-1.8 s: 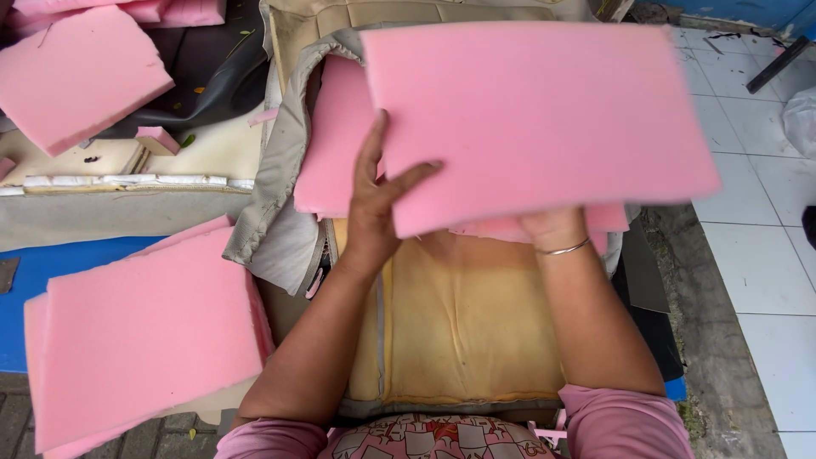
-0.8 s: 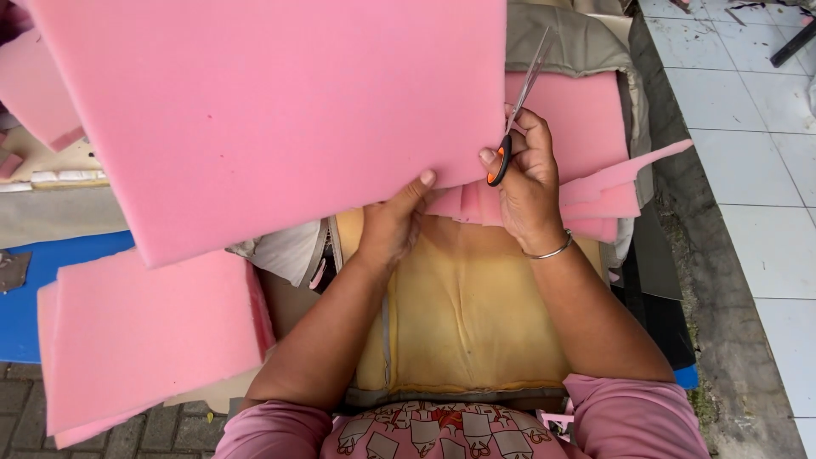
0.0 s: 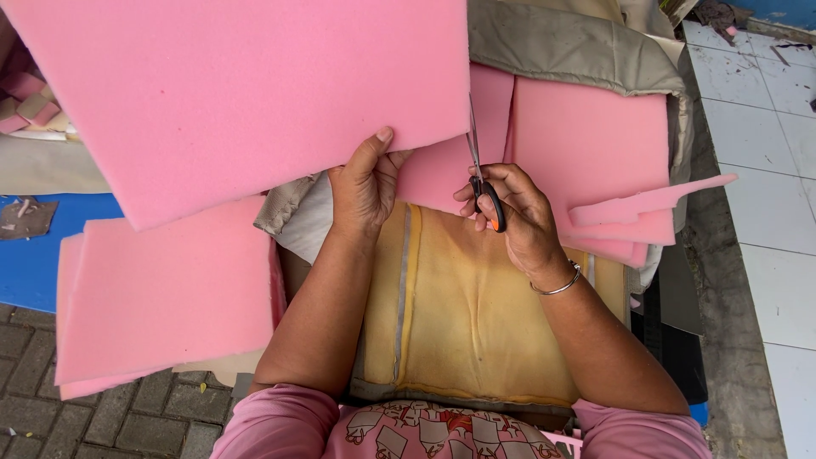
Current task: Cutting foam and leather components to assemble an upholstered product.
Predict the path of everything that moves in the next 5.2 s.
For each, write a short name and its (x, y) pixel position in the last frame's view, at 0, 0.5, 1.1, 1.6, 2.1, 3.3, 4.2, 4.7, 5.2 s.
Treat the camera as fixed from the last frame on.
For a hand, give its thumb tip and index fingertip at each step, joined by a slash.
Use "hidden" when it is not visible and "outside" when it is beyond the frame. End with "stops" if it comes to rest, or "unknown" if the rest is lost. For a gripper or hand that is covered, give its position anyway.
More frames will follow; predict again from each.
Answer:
large pink foam sheet: (261, 83) (281, 106) (261, 95) (280, 88) (295, 84) (335, 87) (356, 88) (370, 83) (373, 84)
black and orange scissors: (478, 176) (469, 183) (468, 184) (478, 180) (488, 178) (520, 159) (535, 152) (542, 150) (553, 147)
left hand: (389, 128)/(367, 106) (431, 141)/(414, 116) (432, 130)/(414, 107) (451, 139)/(438, 117) (462, 157)/(454, 140) (485, 187)/(484, 181) (490, 207)/(490, 203) (491, 214)/(490, 206) (496, 221)/(494, 213)
right hand: (481, 196)/(474, 172) (466, 205)/(469, 176) (465, 205)/(466, 177) (473, 198)/(477, 172) (484, 192)/(486, 172) (501, 177)/(509, 154) (518, 172)/(529, 161) (527, 175)/(540, 157) (535, 172)/(548, 160)

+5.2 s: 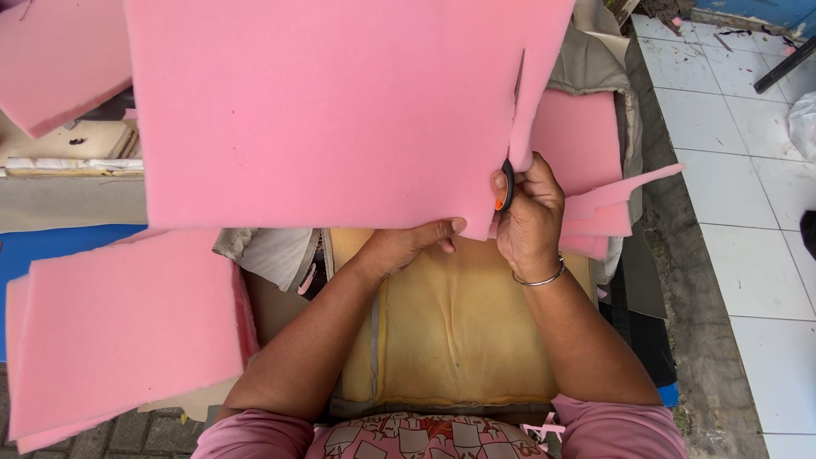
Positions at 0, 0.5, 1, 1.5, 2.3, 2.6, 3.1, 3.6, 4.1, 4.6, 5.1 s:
large pink foam sheet: (325, 99) (326, 110) (328, 111) (343, 108) (359, 115) (359, 115) (351, 115) (366, 114) (364, 109) (375, 112) (334, 97)
black and orange scissors: (509, 150) (517, 151) (529, 140) (542, 134) (558, 131) (575, 125) stops
tapered pink foam wedge: hidden hidden hidden hidden (586, 108) (600, 112) (596, 109) (604, 112) (601, 109) (607, 116) (598, 117)
left hand: (461, 227)/(458, 219) (463, 232)/(462, 225) (459, 242)/(458, 233) (458, 249)/(460, 237) (459, 256)/(461, 244) (462, 259)/(466, 246) (456, 259)/(459, 246) (461, 260)/(465, 243) (462, 259)/(465, 242) (466, 258)/(471, 237) (434, 214)/(434, 201)
right hand: (494, 176)/(505, 164) (501, 171)/(515, 167) (512, 162)/(527, 156) (527, 156)/(539, 145) (540, 150)/(558, 131) (566, 144)/(576, 129) (558, 143)/(567, 134) (563, 138)/(576, 132) (562, 139)/(575, 135) (561, 135)/(577, 133) (564, 147)/(616, 88)

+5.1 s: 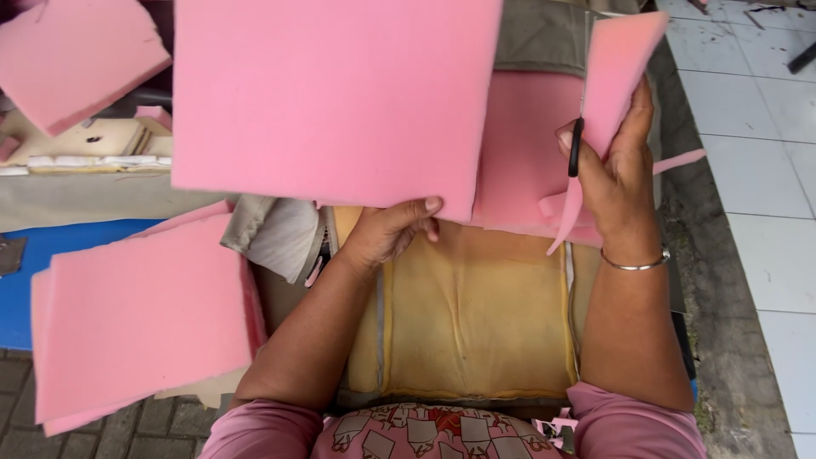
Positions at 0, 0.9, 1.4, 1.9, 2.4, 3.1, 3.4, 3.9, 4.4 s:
large pink foam sheet: (334, 89) (331, 73) (413, 83) (418, 94) (318, 114) (303, 112) (303, 108) (344, 102) (280, 135)
black and orange scissors: (580, 112) (532, 119) (596, 97) (533, 112) (436, 111) (417, 111) (429, 140) (437, 143) (456, 233)
tapered pink foam wedge: (606, 102) (577, 132) (604, 142) (555, 157) (512, 178) (495, 246) (542, 321) stops
left hand: (437, 207)/(438, 193) (386, 182)/(371, 160) (388, 187)/(382, 153) (300, 192)/(400, 125) (405, 171)/(400, 143) (390, 163)/(374, 131) (389, 162)/(375, 129) (394, 176)/(382, 147) (376, 165)/(357, 136)
right hand: (571, 134)/(627, 71) (550, 151)/(605, 83) (610, 123)/(629, 99) (537, 135)/(556, 106) (496, 187)/(555, 95) (515, 163)/(546, 98) (483, 190)/(504, 128) (495, 166)/(501, 125) (495, 247)/(472, 220)

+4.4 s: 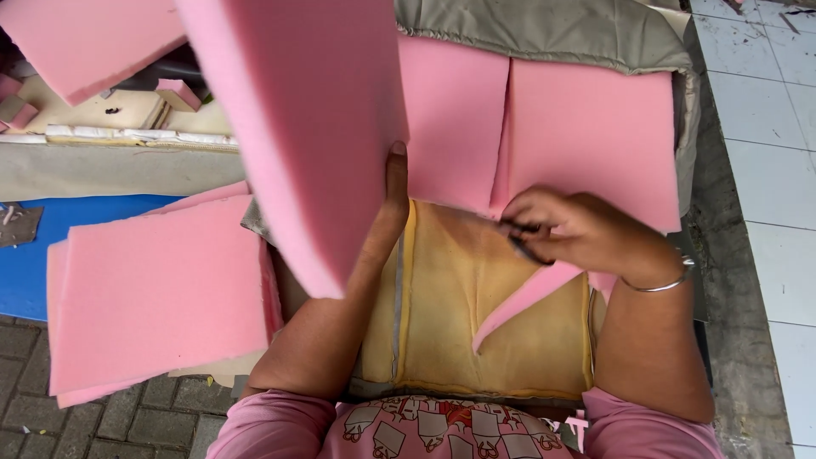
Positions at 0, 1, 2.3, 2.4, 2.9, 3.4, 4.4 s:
large pink foam sheet: (312, 115) (545, 117) (474, 182) (465, 185) (485, 141) (457, 85) (419, 114)
black and orange scissors: (510, 229) (457, 289) stops
grey quilted seat cover: (523, 28) (523, 28) (511, 9) (512, 6) outside outside (535, 20)
left hand: (409, 152)/(392, 121) (476, 209)/(489, 135) outside outside (325, 5)/outside (346, 3)/outside (405, 206)/(471, 186)
right hand: (524, 244)/(501, 214) (608, 135)/(643, 82) (526, 135)/(503, 119) (519, 137)/(489, 127) (535, 104)/(515, 75) (522, 73)/(518, 45) (524, 124)/(516, 76)

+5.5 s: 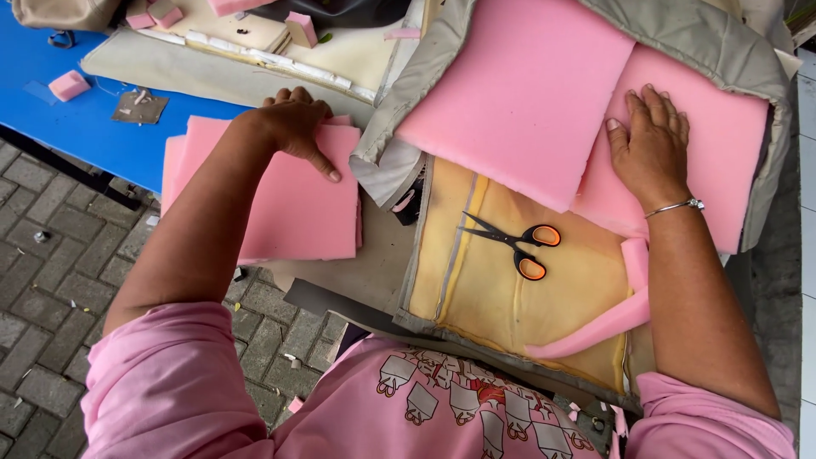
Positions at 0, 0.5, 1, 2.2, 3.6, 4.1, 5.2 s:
square pink foam sheet: (274, 191) (253, 174) (577, 100) outside (719, 98) (722, 104) (791, 106)
square pink foam sheet: (173, 166) (74, 153) hidden (542, 164) (542, 164) (542, 164) (617, 87)
grey quilted seat cover: (663, 26) (663, 26) (663, 26) (689, 15) outside outside outside
left hand: (336, 184)/(326, 119) (292, 135)/outside outside (620, 48)/(633, 51) (619, 72)/(635, 19) (625, 50)/(635, 17) outside
right hand: (614, 126)/(631, 94) (616, 133)/(647, 94) (636, 159)/(685, 93) outside/(747, 157) (684, 135)/(714, 92) (657, 149)/(649, 108) (669, 154)/(638, 112)

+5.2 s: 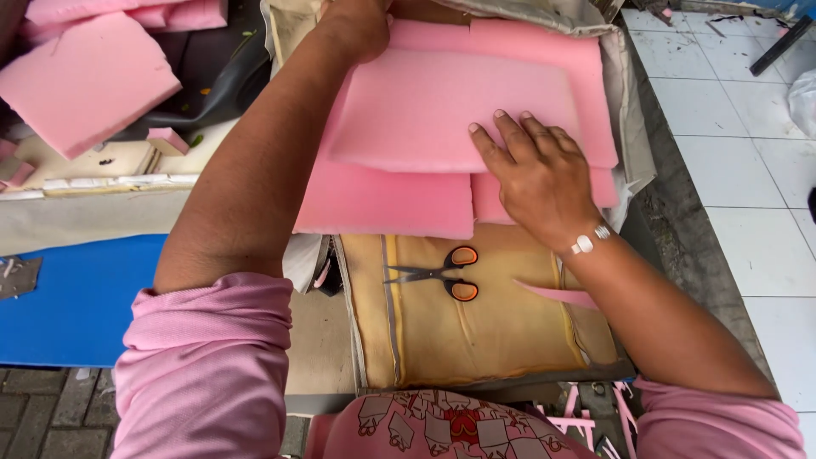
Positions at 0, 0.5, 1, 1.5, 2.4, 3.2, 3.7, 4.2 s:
large pink foam sheet: (383, 194) (383, 194) (383, 194) (383, 194) (383, 194) (383, 194) (383, 194) (364, 155)
square pink foam sheet: (453, 112) (453, 63) (457, 61) (444, 69) (444, 77) (458, 68) (452, 85) (452, 85)
grey quilted seat cover: (491, 10) outside outside (460, 7) (452, 7) (449, 7) (447, 20) (447, 20)
left hand: (388, 16)/(388, 17) (385, 1)/outside (381, 18)/(396, 0) (390, 16)/(392, 11) (449, 126)/(492, 84) (466, 108)/(510, 78) (442, 149)/(433, 82) (436, 214)/(445, 150)
right hand: (514, 155)/(474, 130) (481, 122)/(458, 85) (480, 86)/(454, 68) (470, 101)/(438, 84) (558, 43)/(562, 4) (562, 27)/(566, 27) (477, 90)/(487, 57) (468, 135)/(473, 92)

